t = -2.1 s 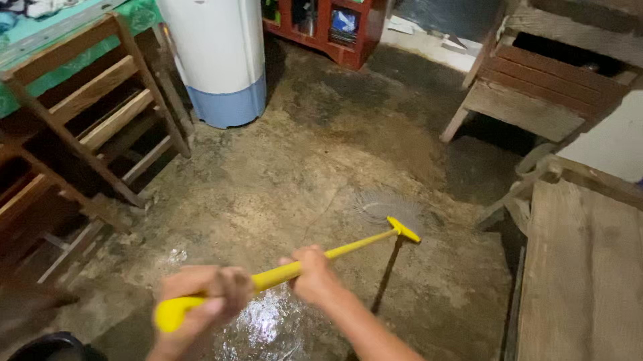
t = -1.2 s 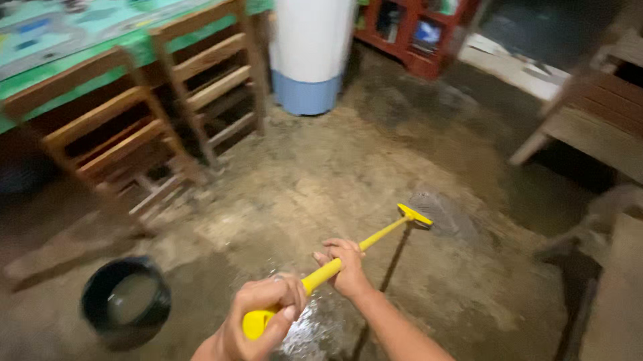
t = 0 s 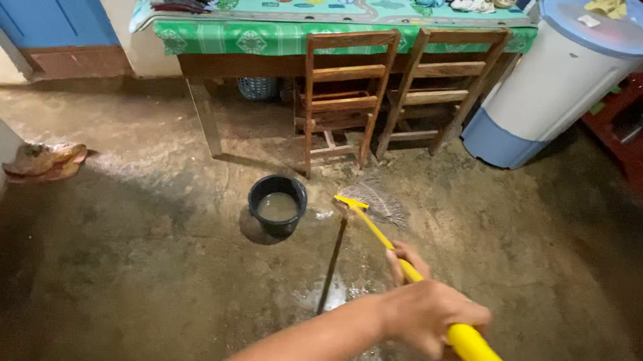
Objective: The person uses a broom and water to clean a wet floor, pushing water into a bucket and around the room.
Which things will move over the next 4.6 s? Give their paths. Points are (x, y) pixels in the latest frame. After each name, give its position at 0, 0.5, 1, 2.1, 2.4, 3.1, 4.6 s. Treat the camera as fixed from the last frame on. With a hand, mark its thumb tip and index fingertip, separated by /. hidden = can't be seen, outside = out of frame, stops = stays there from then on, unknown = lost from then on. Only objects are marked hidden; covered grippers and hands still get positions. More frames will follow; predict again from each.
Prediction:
yellow-handled string mop: (386, 243) (454, 278) (486, 258) (480, 220) (530, 246) (541, 242) (560, 213)
left hand: (459, 356)/(461, 333) outside outside (607, 222)/(599, 221) outside (641, 222)/(624, 220) (552, 221)/(531, 209)
right hand: (391, 252)/(397, 252) (523, 305)/(516, 312) (521, 269)/(510, 274) (530, 231)/(521, 230) (592, 232)/(580, 235) (618, 242)/(600, 207) outside

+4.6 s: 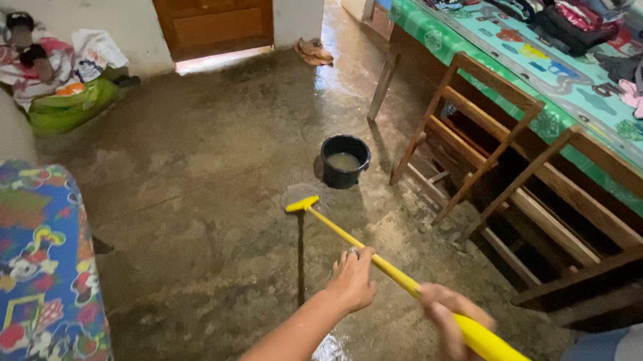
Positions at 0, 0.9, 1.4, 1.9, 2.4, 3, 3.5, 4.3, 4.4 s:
yellow-handled string mop: (354, 243) (447, 311) (449, 263) (435, 266) (444, 266) (421, 263) (404, 226) (425, 225) (428, 226)
left hand: (371, 285)/(369, 253) (505, 352)/(492, 357) (516, 339)/(528, 303) outside outside outside (471, 323)/(446, 319) (479, 301)/(444, 302) (487, 304)/(452, 303)
right hand: (444, 314)/(447, 310) outside (480, 351)/(479, 351) (462, 321)/(465, 324) (467, 320)/(474, 323) (415, 305)/(429, 310) (395, 272)/(396, 274) (399, 266)/(414, 271) (402, 271)/(415, 275)

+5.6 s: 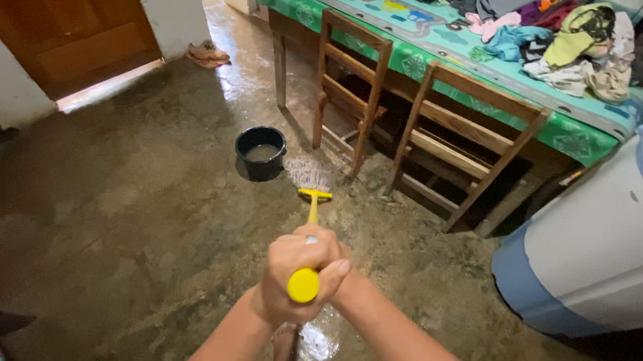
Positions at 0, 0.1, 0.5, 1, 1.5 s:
yellow-handled string mop: (312, 219) (316, 229) (340, 219) (333, 213) (270, 243)
left hand: (343, 263)/(321, 279) (340, 285)/(315, 298) (357, 279)/(332, 286) (344, 254)/(327, 257) (248, 304)/(224, 312)
right hand: (284, 267)/(298, 259) (283, 286)/(297, 276) (310, 275)/(321, 271) (309, 257)/(318, 249) (240, 291)/(256, 284)

